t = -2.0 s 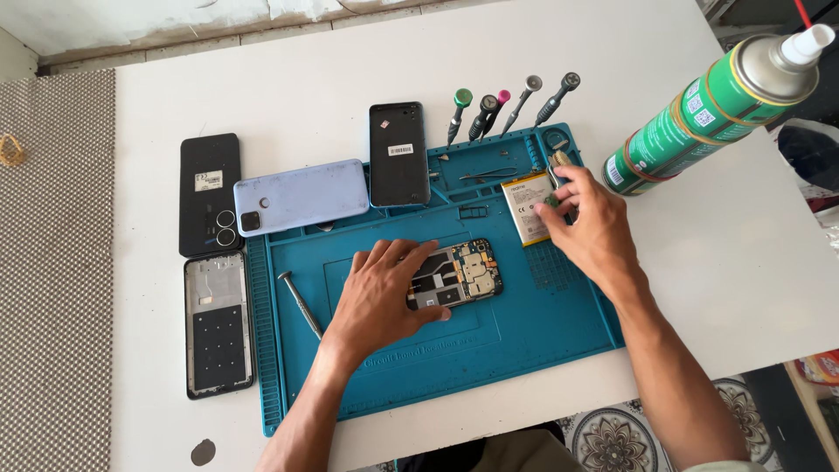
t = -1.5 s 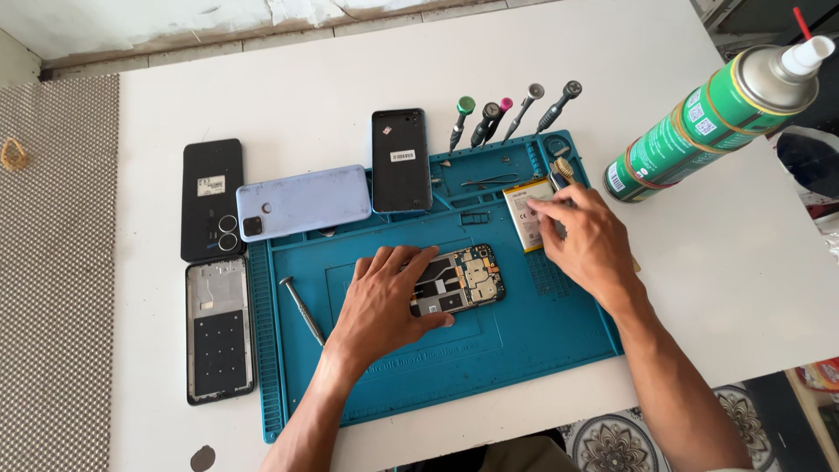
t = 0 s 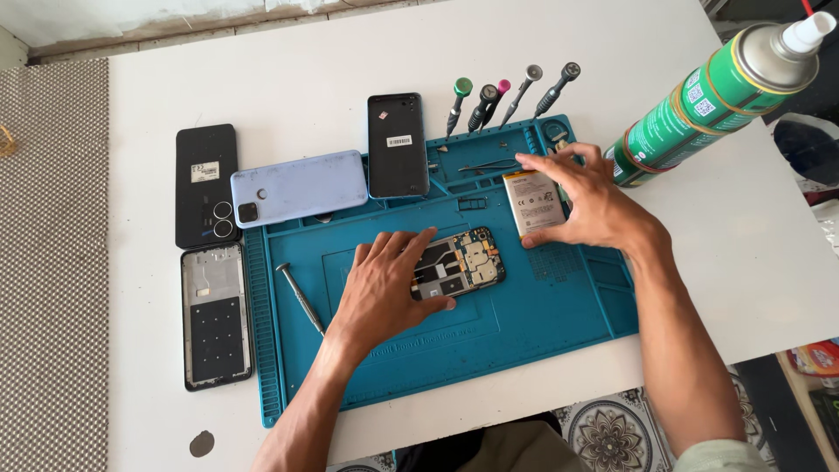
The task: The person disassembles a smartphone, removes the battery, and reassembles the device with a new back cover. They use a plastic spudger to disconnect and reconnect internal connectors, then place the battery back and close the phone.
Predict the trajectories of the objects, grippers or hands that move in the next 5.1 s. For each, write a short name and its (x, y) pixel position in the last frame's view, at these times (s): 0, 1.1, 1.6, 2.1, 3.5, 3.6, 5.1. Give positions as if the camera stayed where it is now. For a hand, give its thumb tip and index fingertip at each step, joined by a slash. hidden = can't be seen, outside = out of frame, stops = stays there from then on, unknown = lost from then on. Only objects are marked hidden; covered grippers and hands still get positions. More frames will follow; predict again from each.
smartphone body with black screen: (442, 267) (447, 287) (447, 287) (447, 287) (440, 275) stops
white battery with yellow edges: (535, 205) (471, 246) (435, 252) (424, 268) (427, 276) (427, 276) (435, 276)
left hand: (450, 312)/(429, 232) (462, 272)/(449, 223) (427, 250)/(424, 233) (417, 262)/(420, 243) (431, 287)/(420, 255) (431, 289)/(420, 259) (421, 325)/(414, 250)
right hand: (526, 251)/(522, 161) (492, 223)/(494, 207) (472, 247)/(468, 216) (473, 261)/(466, 230) (465, 301)/(447, 242) (465, 300)/(448, 242) (486, 249)/(483, 209)

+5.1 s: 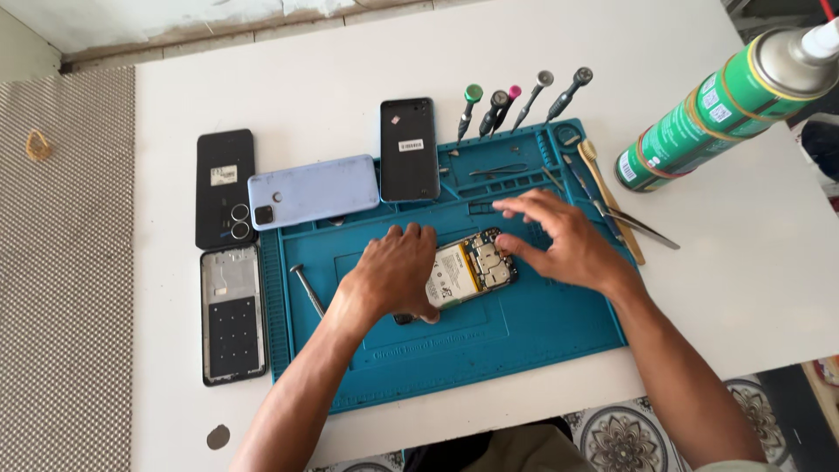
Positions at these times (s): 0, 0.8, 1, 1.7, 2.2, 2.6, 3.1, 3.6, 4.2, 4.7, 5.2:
smartphone body with black screen: (452, 275) (441, 272) (444, 278) (443, 275) (437, 282) (437, 282) (437, 282) (437, 278) (428, 261) (381, 235) (339, 232)
white battery with yellow edges: (444, 277) (435, 275) (440, 279) (439, 276) (424, 285) (424, 285) (424, 285) (429, 282) (426, 273) (384, 248) (346, 244)
blue back cover with black inside: (409, 149) (409, 149) (409, 149) (409, 149) (409, 149) (409, 149) (409, 149) (409, 149) (409, 149) (409, 149) (426, 168)
left hand: (430, 327)/(424, 251) (412, 326)/(416, 258) (417, 326)/(428, 253) (416, 320)/(424, 254) (393, 273)/(388, 237) (349, 247)/(340, 231) (415, 274)/(402, 246) (434, 326)/(411, 264) (426, 258)/(438, 239) (381, 238)/(396, 212) (310, 237)/(361, 208)
right hand: (497, 250)/(493, 210) (514, 210)/(518, 202) (511, 217)/(522, 212) (521, 212)/(533, 206) (518, 211)/(519, 203) (514, 213)/(512, 200) (509, 217)/(507, 209) (508, 219)/(507, 210) (452, 234)/(442, 201) (434, 182)/(464, 165) (455, 229)/(452, 222)

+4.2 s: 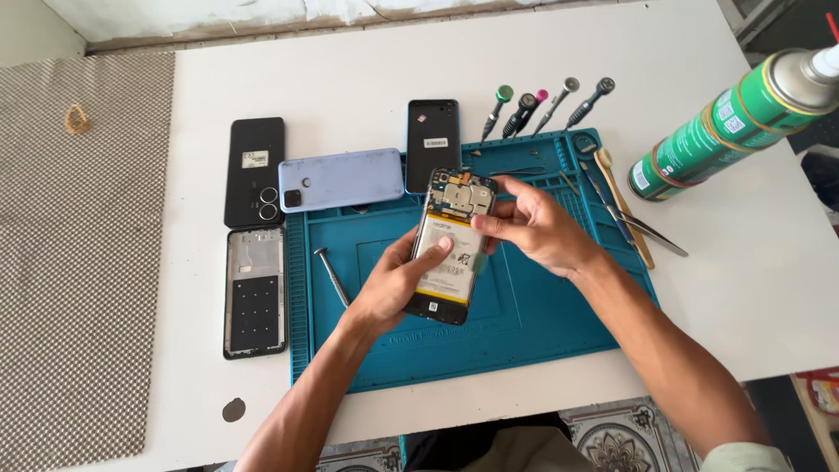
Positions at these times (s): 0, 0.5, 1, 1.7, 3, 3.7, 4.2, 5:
smartphone body with black screen: (450, 246) (405, 220) (370, 211) (373, 215) (396, 240) (461, 279) (482, 298) (468, 282)
white battery with yellow edges: (447, 258) (408, 232) (375, 222) (379, 228) hidden hidden hidden hidden
blue back cover with black inside: (434, 142) (434, 142) (452, 159) (438, 224) (415, 234) (470, 280) (485, 294) (468, 283)
left hand: (449, 242)/(459, 227) (407, 221)/(420, 199) (343, 212)/(391, 190) (364, 215)/(407, 206) (413, 229)/(428, 212) (472, 302)/(483, 245) (490, 328)/(495, 252) (482, 277)/(473, 279)
right hand: (475, 221)/(466, 191) (457, 174)/(486, 161) (474, 220)/(471, 214) (459, 288)/(461, 225) (433, 317)/(427, 255) (500, 220)/(484, 201) (505, 228)/(496, 244) (525, 218)/(535, 261)

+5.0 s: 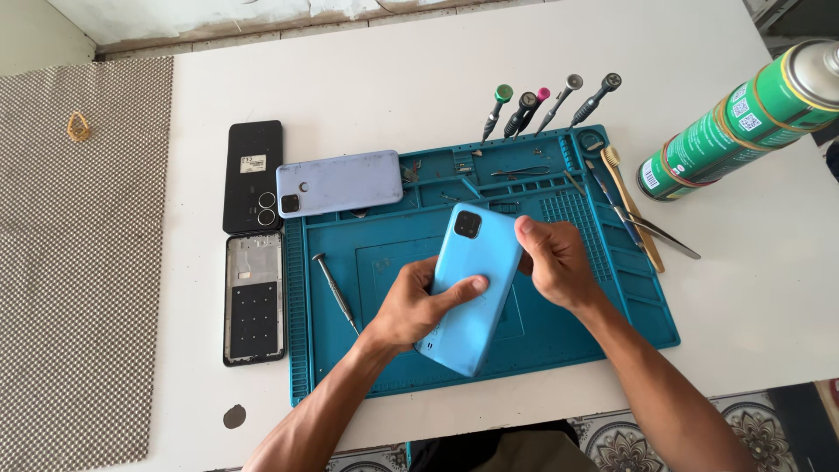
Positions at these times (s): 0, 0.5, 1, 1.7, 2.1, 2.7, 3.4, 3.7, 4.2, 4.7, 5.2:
smartphone body with black screen: (468, 290) (460, 283) (447, 265) (427, 249) (431, 252) (424, 261) (464, 298) (457, 293) (471, 257) (502, 264) (498, 257)
blue back cover with black inside: (468, 290) (460, 283) (447, 265) (427, 249) (428, 252) (401, 261) (421, 247) (430, 241) (444, 231) (492, 257) (488, 249)
left hand: (481, 285)/(474, 285) (473, 269)/(465, 258) (450, 238)/(454, 243) (413, 222)/(431, 233) (407, 233)/(436, 253) (407, 243)/(451, 232) (481, 272)/(476, 241) (471, 257)/(469, 233) (478, 269)/(443, 217) (482, 284)/(486, 237) (482, 279)/(481, 234)
right hand: (525, 224)/(537, 268) (492, 258)/(509, 296) (468, 297)/(487, 326) (454, 317)/(467, 338) (430, 339)/(447, 330) (451, 340)/(485, 326) (509, 229)/(530, 270) (503, 246)/(512, 282) (501, 249)/(503, 233) (515, 264)/(509, 244) (510, 261)/(507, 237)

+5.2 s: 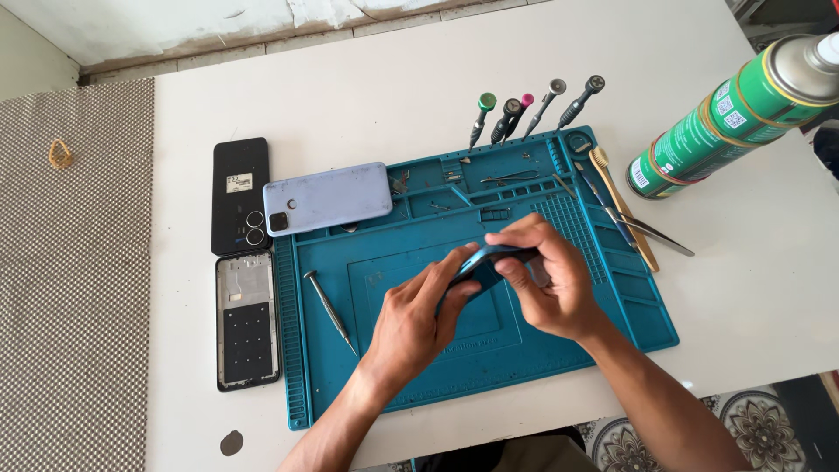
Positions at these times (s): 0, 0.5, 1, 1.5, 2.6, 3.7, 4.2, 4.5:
smartphone body with black screen: (488, 266) (469, 263) (470, 256) (514, 268) (536, 244) (575, 216) (554, 240) (550, 242)
blue back cover with black inside: (477, 258) (451, 242) hidden hidden hidden hidden hidden hidden
small black SIM tray: (494, 215) (494, 215) hidden hidden hidden (493, 224) (505, 196) (509, 192)
left hand: (473, 289)/(469, 244) (461, 276)/(447, 230) (453, 260)/(433, 218) (498, 240)/(497, 206) (539, 211)/(553, 185) (488, 228)/(485, 219) (506, 198)/(507, 187) (504, 200)/(504, 190)
right hand: (500, 269)/(495, 245) (497, 254)/(503, 231) (485, 247)/(485, 209) (538, 224)/(533, 209) (557, 208)/(563, 191) (583, 168)/(569, 165) (560, 184)/(541, 186) (556, 188)/(535, 189)

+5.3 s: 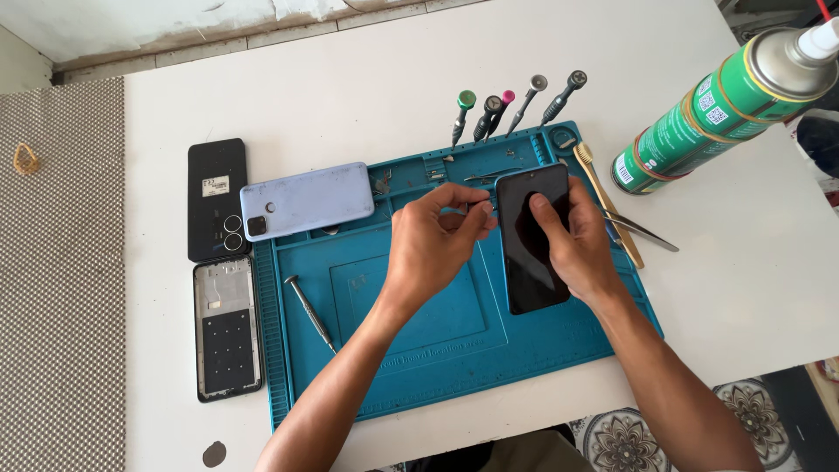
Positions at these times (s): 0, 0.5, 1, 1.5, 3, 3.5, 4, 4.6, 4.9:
smartphone body with black screen: (535, 239) (528, 244) (527, 248) (530, 256) (522, 272) (522, 272) (521, 270) (507, 231) (496, 242)
small black SIM tray: (489, 205) (487, 210) (487, 214) (495, 216) (498, 228) (497, 228) hidden hidden hidden
left hand: (483, 208)/(482, 200) (483, 213)/(482, 202) (483, 218)/(480, 210) (481, 227)/(491, 184) (495, 231)/(503, 193) (488, 226)/(504, 188) (487, 225)/(499, 190) (501, 228)/(483, 183) (491, 252)/(490, 210)
right hand: (533, 201)/(531, 192) (518, 215)/(524, 192) (517, 220)/(524, 196) (526, 214)/(512, 190) (522, 224)/(496, 216) (525, 226)/(499, 207) (519, 225)/(500, 202) (531, 204)/(522, 180) (527, 213)/(526, 170)

